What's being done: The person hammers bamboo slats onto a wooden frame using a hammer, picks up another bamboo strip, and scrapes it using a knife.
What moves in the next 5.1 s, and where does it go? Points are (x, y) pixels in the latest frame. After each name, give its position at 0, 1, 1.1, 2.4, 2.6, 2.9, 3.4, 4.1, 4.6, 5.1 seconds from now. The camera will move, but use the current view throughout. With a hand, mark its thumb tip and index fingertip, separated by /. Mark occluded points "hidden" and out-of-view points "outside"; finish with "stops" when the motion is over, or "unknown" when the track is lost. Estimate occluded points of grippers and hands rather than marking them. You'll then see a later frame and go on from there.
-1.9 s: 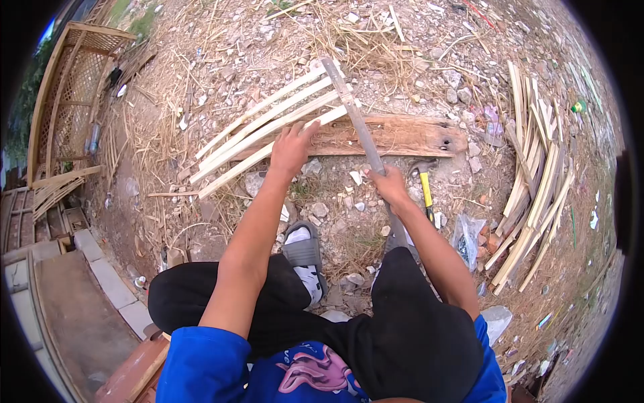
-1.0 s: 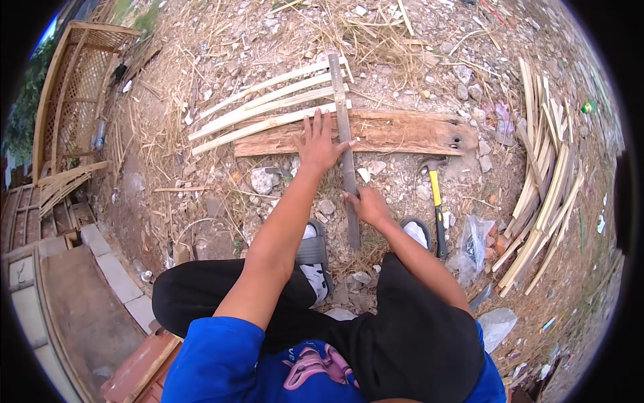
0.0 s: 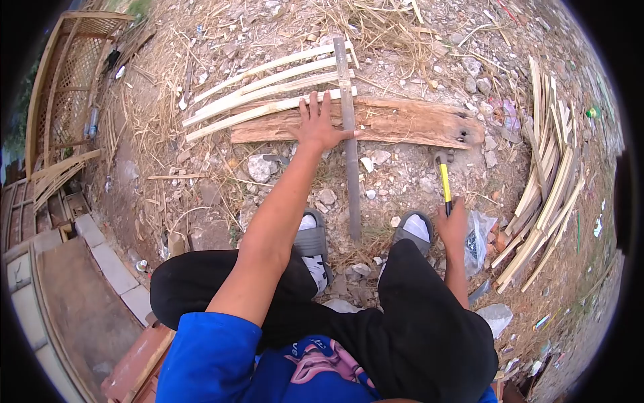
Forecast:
bamboo slat frame: (325, 89) (325, 93) (325, 93) (327, 90) (328, 89) (315, 74) hidden hidden (408, 27) (402, 116)
yellow-handled hammer: (446, 186) (367, 106) (364, 111) (433, 153) (458, 195) (460, 216) (450, 211) (451, 212) (451, 213) (441, 225)
left hand: (358, 138)/(325, 95) (361, 136)/(324, 95) (361, 136)/(324, 95) (360, 133)/(335, 120) (360, 131)/(338, 125) (351, 113)/(333, 110) (59, 137)/(93, 85) (126, 65)/(258, 19) (354, 61)/(376, 72) (366, 130)/(361, 139)
right hand: (442, 207)/(452, 202) (378, 128)/(382, 115) (380, 132)/(382, 121) (427, 173)/(434, 166) (448, 213)/(456, 207) (448, 232)/(454, 224) (438, 227)/(446, 219) (440, 229)/(448, 220) (438, 230)/(445, 221) (432, 243)/(438, 236)

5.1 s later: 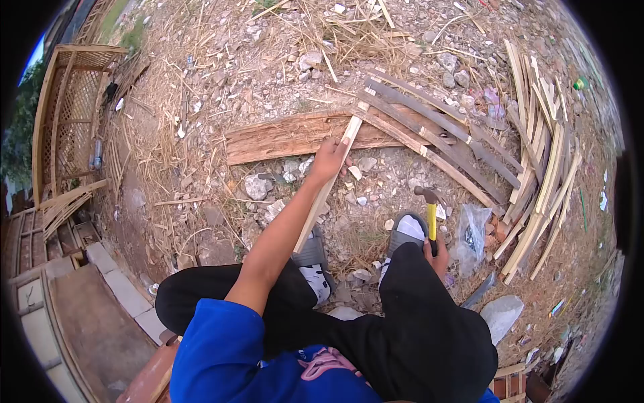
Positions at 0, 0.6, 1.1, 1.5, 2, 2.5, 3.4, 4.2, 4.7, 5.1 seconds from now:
bamboo slat frame: (380, 121) (381, 119) (374, 123) (377, 124) (375, 123) (380, 119) (379, 118) (381, 118) (403, 40) hidden
yellow-handled hammer: (432, 222) (382, 136) (388, 131) (393, 135) (387, 135) (403, 129) (381, 130) (385, 171) (433, 196) (420, 191)
left hand: (347, 140)/(345, 149) (341, 161)/(337, 177) (342, 162)/(341, 175) (342, 161)/(343, 177) (344, 161)/(345, 178) (345, 154)/(341, 170) (349, 154)/(348, 170) (347, 155)/(350, 175) (338, 105)/(333, 120) (67, 35)/(104, 28)
right hand: (427, 242)/(433, 234) (387, 160)/(391, 149) (389, 155)/(393, 143) (392, 159)/(396, 148) (393, 159)/(396, 150) (403, 152)/(408, 145) (388, 152)/(391, 143) (389, 190)/(393, 177) (437, 222)/(444, 208) (433, 220)/(439, 205)

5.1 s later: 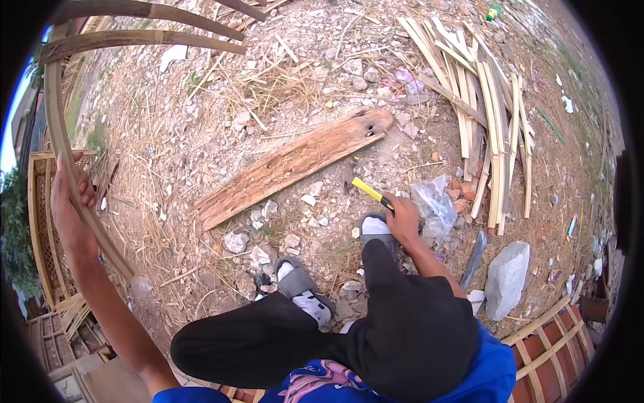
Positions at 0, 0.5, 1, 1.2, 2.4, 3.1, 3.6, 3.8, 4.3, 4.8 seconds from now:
bamboo slat frame: (75, 45) (162, 105) (248, 123) (251, 136) (121, 89) (271, 99) (261, 111) stops
bamboo strip: (453, 99) (453, 99) (459, 103) (454, 97) (486, 59) (405, 148) (361, 166) (347, 193) (302, 190) (339, 195)
left hand: (61, 162)/(80, 154) (143, 184)/(159, 193) (209, 197)/(211, 206) (220, 192)/(219, 199) (109, 132)/(120, 138) (240, 130)/(234, 136) (248, 169)/(255, 171) (240, 252)/(253, 233) (165, 279)/(167, 258) (174, 340)/(196, 318)
right hand: (389, 211)/(388, 195) (408, 182)/(409, 167) (461, 126)/(472, 107) (456, 115)/(463, 94) (512, 15)/(500, 3) (450, 101)/(430, 91) (416, 115)/(398, 113) (420, 141)/(404, 139) (404, 170)/(388, 165) (437, 174)/(430, 167)

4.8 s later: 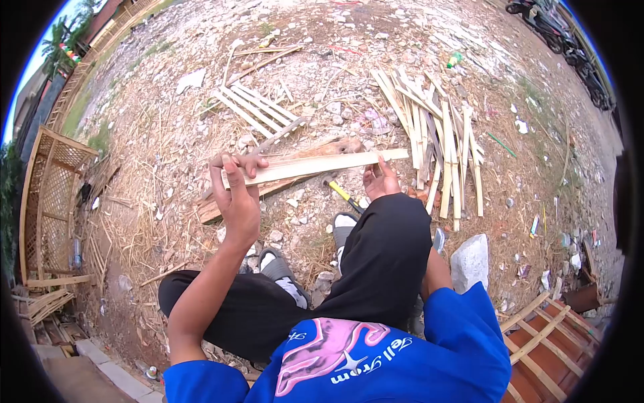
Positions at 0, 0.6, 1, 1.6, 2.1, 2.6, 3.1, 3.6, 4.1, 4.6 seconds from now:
bamboo strip: (317, 165) (225, 168) (189, 167) (192, 168) (186, 168) (176, 175) (181, 172) (177, 168) (176, 168) (177, 161)
long black-handled knife: (439, 242) hidden hidden hidden hidden (485, 213) (308, 90) (205, 176) (198, 180) (192, 174)
left hand: (226, 164)/(239, 164) (108, 165)/(130, 171) (131, 151)/(137, 152) (134, 156)/(148, 149) (131, 156)/(145, 149) (128, 158)/(138, 150) (134, 153)/(140, 144) (132, 161)/(135, 153) (133, 165)/(131, 159) (135, 154)/(142, 153)
right hand: (382, 157)/(378, 155) (400, 228)/(390, 225) (423, 261)/(427, 262) (417, 249)/(429, 249) (415, 274)/(430, 273) (467, 266)/(485, 252) (312, 128)/(313, 117) (219, 209)/(224, 192) (212, 207)/(214, 190) (202, 203)/(205, 184)

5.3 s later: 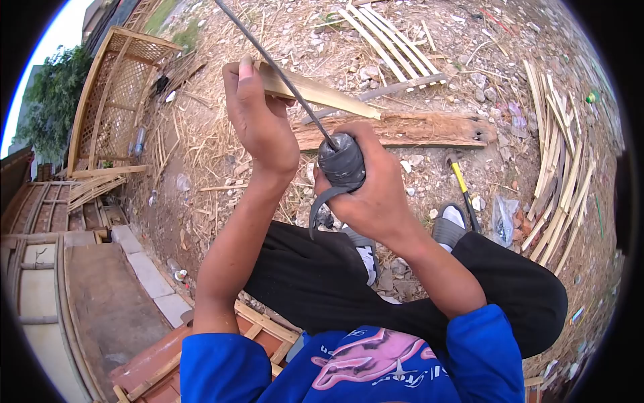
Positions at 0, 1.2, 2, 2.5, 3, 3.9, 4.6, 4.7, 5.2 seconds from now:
bamboo strip: (318, 94) (304, 98) (304, 101) (303, 101) (312, 101) (317, 99) (305, 94) (314, 102) (323, 98)
long black-handled knife: (312, 116) (336, 125) (316, 123) (342, 135) (375, 137) (377, 134) (354, 120) (387, 140) (386, 135)
left hand: (237, 65)/(258, 65) (205, 76)/(206, 62) (203, 87)/(223, 77) (200, 83)/(217, 65) (218, 77)/(228, 77) (215, 72)/(243, 64) (266, 48)/(254, 53) (270, 54)/(257, 59) (268, 49)/(256, 53)
right hand: (320, 176)/(335, 140) (355, 173)/(366, 158) (339, 172)/(348, 150) (356, 181)/(366, 167) (387, 178)/(394, 169) (380, 177)/(387, 172) (366, 168)/(376, 157) (393, 175)/(403, 169) (386, 179)/(390, 173)

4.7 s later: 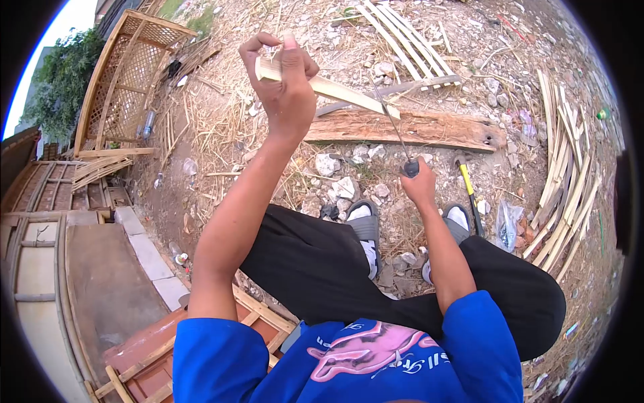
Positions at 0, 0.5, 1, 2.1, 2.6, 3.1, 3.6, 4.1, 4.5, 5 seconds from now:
bamboo strip: (332, 90) (340, 86) (356, 95) (358, 91) (361, 82) (373, 90) (366, 81) (363, 85) (359, 78) (368, 85)
long black-handled knife: (399, 136) (397, 131) (402, 137) (410, 137) (415, 106) (412, 145) (411, 97) (411, 141) (412, 118) (414, 140)
left hand: (292, 39)/(278, 43) (289, 35)/(277, 38) (320, 48)/(302, 49) (316, 43)/(300, 43) (319, 25)/(304, 26) (339, 33)/(322, 32) (328, 19)/(309, 19) (322, 26)/(306, 27) (316, 22)/(301, 21) (341, 31)/(323, 30)
right hand: (401, 171)/(412, 165) (395, 174)/(399, 169) (404, 169)/(413, 163) (412, 172)/(420, 168) (405, 149)/(410, 149) (410, 176)/(416, 175) (407, 142)/(418, 135) (411, 173)/(418, 171) (411, 160)/(418, 157) (414, 175)/(419, 173)

